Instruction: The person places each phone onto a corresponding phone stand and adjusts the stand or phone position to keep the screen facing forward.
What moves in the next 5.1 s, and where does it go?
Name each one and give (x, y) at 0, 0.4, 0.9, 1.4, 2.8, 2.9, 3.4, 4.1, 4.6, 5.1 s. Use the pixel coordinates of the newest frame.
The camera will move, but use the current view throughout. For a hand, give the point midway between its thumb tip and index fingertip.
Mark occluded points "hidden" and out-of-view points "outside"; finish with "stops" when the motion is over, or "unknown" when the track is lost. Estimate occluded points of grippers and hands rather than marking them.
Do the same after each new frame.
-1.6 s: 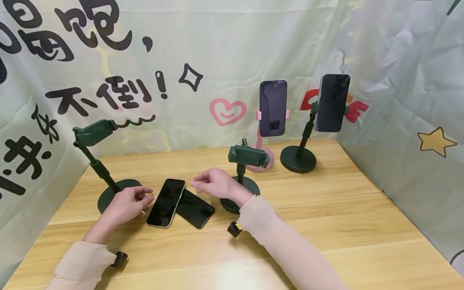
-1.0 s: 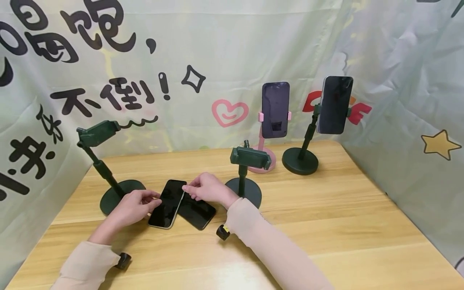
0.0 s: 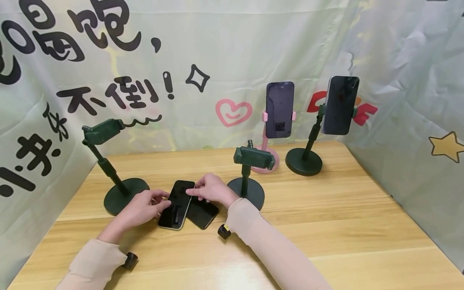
black phone with silver edge: (176, 205) (180, 204) (183, 202) (186, 199) (188, 176) (184, 176) (175, 176) (194, 156) (221, 135) (246, 120)
left hand: (174, 201) (177, 203) (178, 201) (180, 200) (177, 183) (177, 183) (178, 192) (199, 186) (224, 176) (235, 177)
right hand: (192, 194) (194, 197) (195, 193) (195, 185) (189, 167) (186, 167) (180, 167) (203, 144) (233, 125) (259, 112)

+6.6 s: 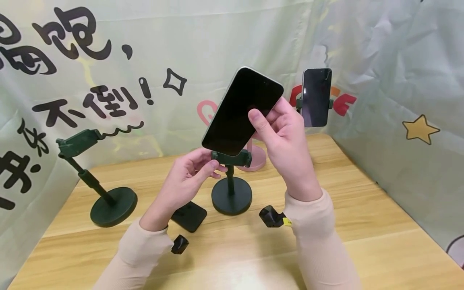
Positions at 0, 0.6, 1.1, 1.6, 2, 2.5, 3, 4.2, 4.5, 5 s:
black phone with silver edge: (242, 111) (247, 118) (247, 120) (247, 120) (246, 120) (248, 121) (248, 124) (240, 133) (240, 134) (238, 140)
right hand: (252, 103) (254, 107) (256, 108) (252, 111) (251, 109) (255, 111) (253, 115) (250, 118) (256, 112) (254, 121)

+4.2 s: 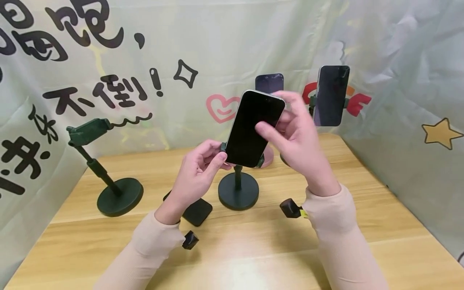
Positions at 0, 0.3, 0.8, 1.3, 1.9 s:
black phone with silver edge: (254, 129) (255, 129) (252, 136) (247, 146) (247, 147)
dark green phone stand: (238, 175) (237, 176) (236, 178) (236, 184) (238, 186)
right hand: (265, 113) (272, 107) (269, 117) (264, 131) (266, 126)

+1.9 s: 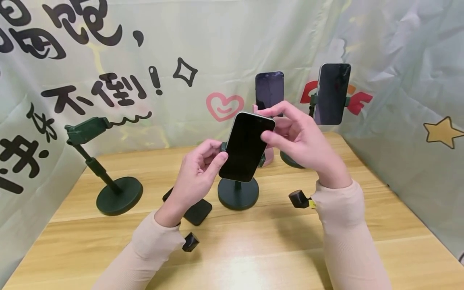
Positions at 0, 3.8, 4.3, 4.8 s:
black phone with silver edge: (246, 147) (242, 137) (238, 135) (231, 127)
dark green phone stand: (238, 185) (244, 180) (240, 178) (231, 169)
left hand: (232, 154) (229, 146) (227, 143) (221, 138)

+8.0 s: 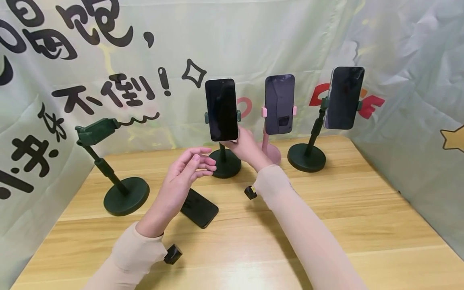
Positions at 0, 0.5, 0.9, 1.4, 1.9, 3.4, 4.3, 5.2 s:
dark green phone stand: (106, 168) (106, 168) (106, 168) (106, 168) (106, 168) (102, 170) (108, 170) (115, 179)
left hand: (210, 153) (200, 148) (174, 136) (124, 123) (79, 120) (94, 131) (95, 134) (100, 146)
right hand: (227, 139) (226, 164) (219, 172) (211, 183) (201, 192) (181, 204) (181, 204) (173, 204)

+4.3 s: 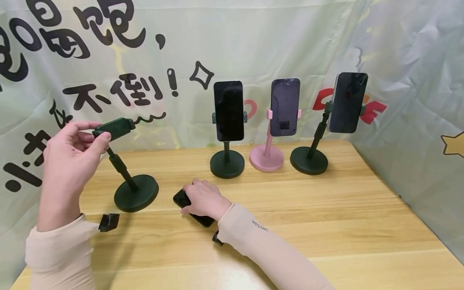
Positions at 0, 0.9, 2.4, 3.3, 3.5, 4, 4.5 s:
dark green phone stand: (119, 165) (126, 174) (143, 190) (144, 190) (146, 188) (161, 180) (174, 175)
left hand: (107, 130) (113, 142) (122, 164) (115, 163) (113, 160) (111, 152) (124, 151)
right hand: (185, 202) (178, 202) (151, 206) (152, 209) (154, 207) (165, 200) (179, 196)

